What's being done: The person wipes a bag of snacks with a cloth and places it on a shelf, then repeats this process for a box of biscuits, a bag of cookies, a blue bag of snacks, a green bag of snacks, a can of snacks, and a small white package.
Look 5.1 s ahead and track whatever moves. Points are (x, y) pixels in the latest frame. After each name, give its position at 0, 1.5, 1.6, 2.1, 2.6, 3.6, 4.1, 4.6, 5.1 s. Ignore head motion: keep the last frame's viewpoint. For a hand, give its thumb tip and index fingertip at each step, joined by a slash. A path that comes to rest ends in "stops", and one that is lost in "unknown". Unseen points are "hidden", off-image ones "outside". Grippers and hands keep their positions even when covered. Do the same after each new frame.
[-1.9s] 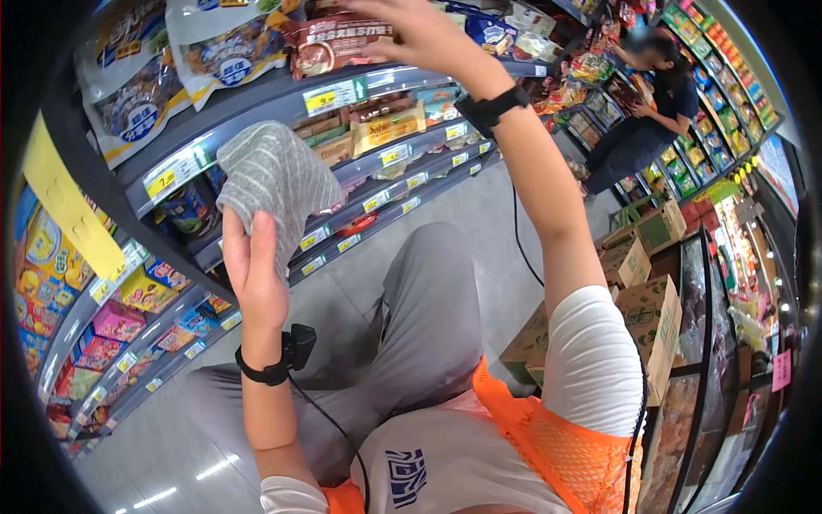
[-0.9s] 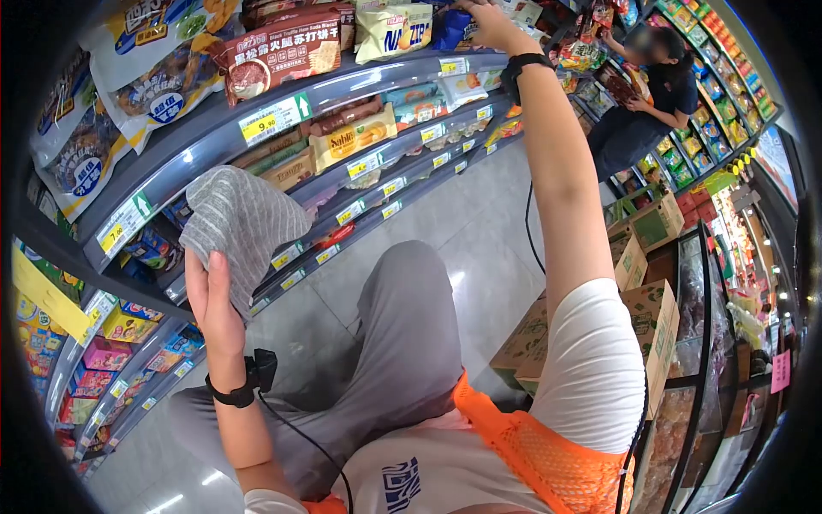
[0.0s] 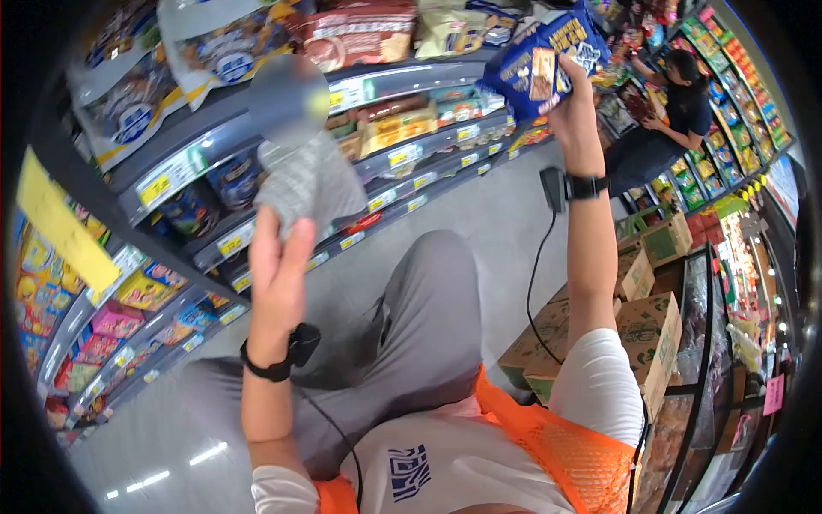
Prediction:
gray striped cloth: (308, 180) (324, 207) (291, 194) (234, 197) (268, 186) (286, 205) (318, 222) (327, 240) (361, 209)
blue hazelnut biscuit pack: (545, 67) (312, 153) (354, 293) (301, 239) (332, 219) (372, 211) (335, 163) (395, 195) (401, 189)
left hand: (305, 223)/(301, 179) (382, 276)/(376, 253) (357, 254)/(340, 233) (269, 211)/(272, 213) (287, 218)/(289, 177) (325, 245)/(316, 194) (368, 289)/(356, 281) (347, 277)/(347, 271) (381, 277)/(362, 262)
right hand: (564, 58)/(550, 49) (355, 203)/(333, 191) (335, 208)/(316, 190) (333, 226)/(308, 210) (357, 185)/(325, 186) (379, 191)/(338, 192) (388, 201)/(333, 208) (428, 157)/(371, 157) (418, 165)/(365, 167)

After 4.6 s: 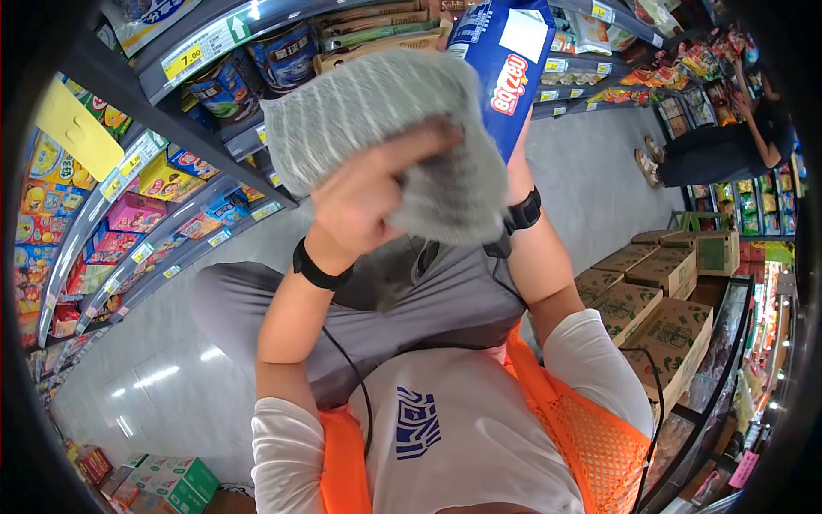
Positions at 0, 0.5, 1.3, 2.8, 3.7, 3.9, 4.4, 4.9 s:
gray striped cloth: (392, 122) (447, 87) (459, 116) (414, 205) (364, 100) (379, 100) (448, 115) (453, 116)
blue hazelnut biscuit pack: (506, 71) (512, 67) (506, 73) (440, 84) (525, 28) outside outside outside
left hand: (410, 173)/(410, 165) (456, 181)/(435, 155) (454, 181)/(432, 169) (368, 114)/(398, 94) (282, 74)/(323, 34) (302, 77)/(340, 45) (392, 85)/(421, 69) (410, 84)/(438, 76)
right hand: (528, 62)/(462, 42) (518, 65)/(450, 56) (521, 68)/(459, 52) (511, 53)/(435, 42) (522, 65)/outside unknown

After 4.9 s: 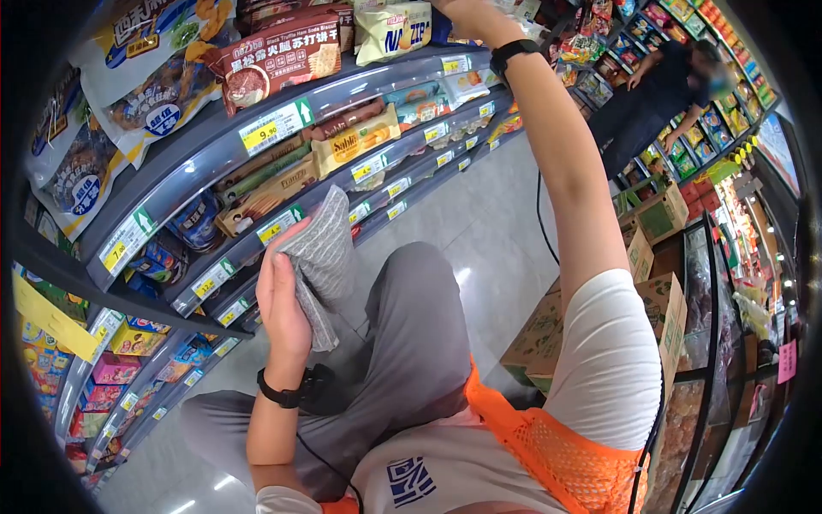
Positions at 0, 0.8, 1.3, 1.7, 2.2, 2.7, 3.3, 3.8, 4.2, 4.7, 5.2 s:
gray striped cloth: (321, 260) (330, 258) (344, 242) (347, 238) (335, 246) (286, 268) (232, 265) (251, 266) (220, 272) (288, 258) (225, 267)
blue hazelnut biscuit pack: (441, 23) (452, 23) (462, 25) (462, 25) (462, 25) (462, 25) (462, 25) hidden hidden hidden hidden
white snack pack with red picture: (526, 32) (526, 32) (526, 32) (516, 27) (557, 21) (544, 196) (262, 282) (296, 264) (305, 258) (287, 254) (296, 295)
left hand: (275, 251)/(302, 225) (285, 248)/(311, 223) (304, 230)/(324, 217) (305, 224)/(325, 212) (288, 235)/(309, 218) (236, 247)/(274, 220) (233, 285)/(214, 235) (231, 249)/(238, 253) (170, 266)/(183, 246) (335, 301)/(314, 295) (231, 289)/(235, 259)
right hand: (453, 21)/outside (479, 28)/(477, 4) (506, 35)/(500, 16) (516, 31)/(510, 19) (546, 34)/(568, 25) (539, 96)/(512, 69) (285, 226)/(237, 210) (344, 175)/(305, 172) (361, 173)/(304, 179) (345, 209)/(302, 200) (311, 220)/(267, 232)

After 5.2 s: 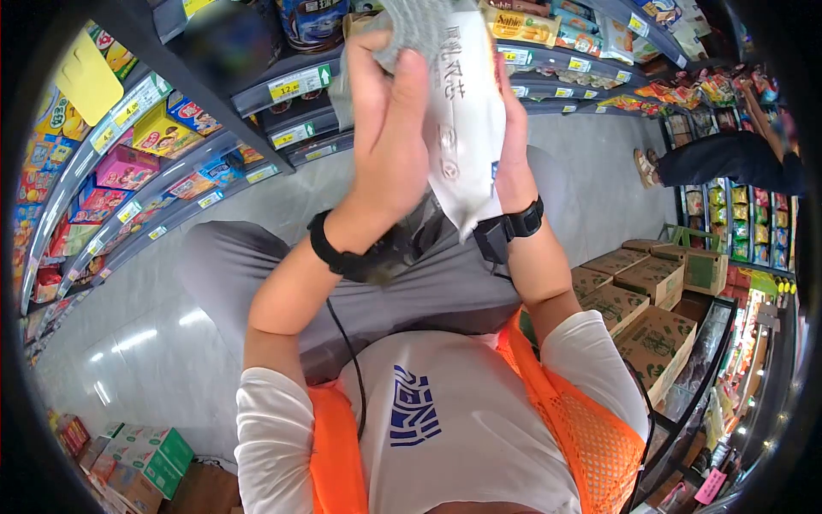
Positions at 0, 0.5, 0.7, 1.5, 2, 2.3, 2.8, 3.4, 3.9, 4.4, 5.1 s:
gray striped cloth: (408, 32) (525, 79) (475, 49) (503, 67) (543, 92) (401, 52) (465, 67) (482, 113) (493, 62) (440, 33) (350, 65)
white snack pack with red picture: (465, 116) (573, 110) (536, 132) (526, 161) (578, 96) (555, 99) (526, 136) (547, 75) (513, 95) (444, 141) (435, 138)
left hand: (409, 56)/(419, 34) (537, 155)/(525, 148) (511, 110)/(501, 103) (522, 141)/(506, 129) (522, 181)/(522, 159) outside (486, 84)/(484, 65) (475, 69)/(474, 68) (478, 89)/(458, 81) (451, 61)/(425, 56) (353, 23)/(353, 23)
right hand: (506, 55)/(443, 39) (565, 101)/(527, 66) (547, 84)/(505, 46) (557, 84)/(503, 48) (582, 78)/(541, 46) (599, 79)/(552, 46) (544, 73)/(481, 41) (600, 62)/(560, 25) (565, 59)/(502, 31) (423, 149)/(409, 96) (442, 130)/(414, 87)

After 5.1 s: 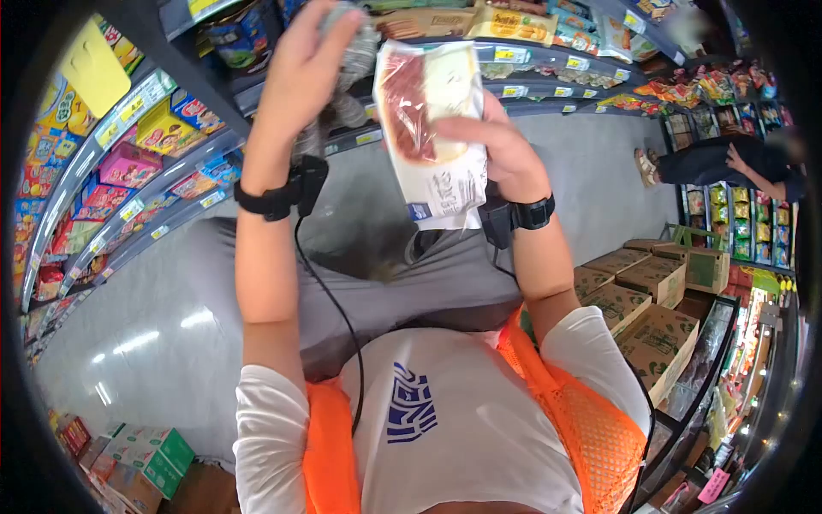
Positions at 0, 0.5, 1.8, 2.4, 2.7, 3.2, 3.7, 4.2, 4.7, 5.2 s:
gray striped cloth: (349, 62) (523, 54) (489, 79) (495, 90) (497, 90) (491, 100) (492, 102) (488, 98) (489, 98) (467, 101)
white snack pack with red picture: (433, 131) (559, 57) (702, 38) (680, 27) (677, 26) (674, 32) hidden hidden hidden hidden
white and orange cookie bag: (614, 36) (614, 36) (614, 36) (614, 36) (614, 36) (614, 36) (614, 36) (612, 43) (612, 37) (635, 71)
left hand: (352, 21)/(352, 22) (508, 124)/(499, 108) (471, 79)/(463, 79) (477, 85)/(469, 87) (479, 82)/(473, 84) (472, 93)/(467, 89) (474, 92)/(469, 94) (469, 90)/(465, 91) (471, 91)/(466, 93) (445, 75)/(441, 63)
right hand: (439, 123)/(412, 82) (586, 49)/(549, 25) (716, 41)/(727, 39) (700, 37)/(699, 38) (692, 27)/(692, 34) (692, 34)/(686, 37) (618, 42)/(620, 55) (630, 48)/(626, 56) (627, 36)/(621, 35) (650, 85)/(640, 78)

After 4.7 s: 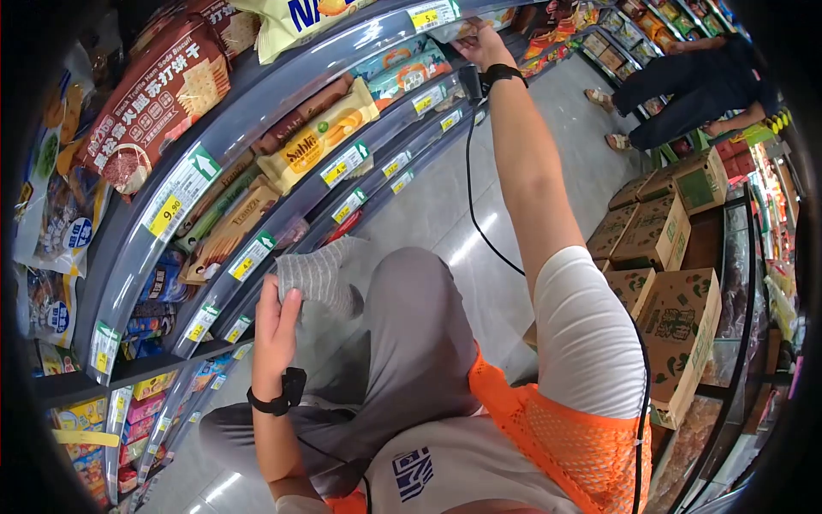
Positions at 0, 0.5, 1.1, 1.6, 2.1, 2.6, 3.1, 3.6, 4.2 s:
gray striped cloth: (319, 276) (302, 296) (192, 398) (167, 421) (170, 376) (208, 405) (218, 383) (248, 332) (217, 366)
white and orange cookie bag: (452, 31) (490, 67) outside (181, 486) (200, 476) (189, 472) (190, 461) (189, 429) (217, 438)
left hand: (294, 290)/(295, 290) (262, 299)/(262, 271) (275, 445)/(232, 406) (213, 441)/(192, 414) (175, 392)/(175, 378) (272, 422)/(222, 384) (198, 389)/(190, 356) (302, 384)/(285, 362) (212, 368)/(203, 338)
right hand: (467, 16)/(463, 19) (516, 65)/(504, 61) (275, 358)/(262, 309) (211, 356)/(192, 333) (228, 353)/(220, 332) (231, 314)/(208, 311) (266, 282)/(245, 249) (265, 310)/(244, 299) (260, 290)/(244, 278)

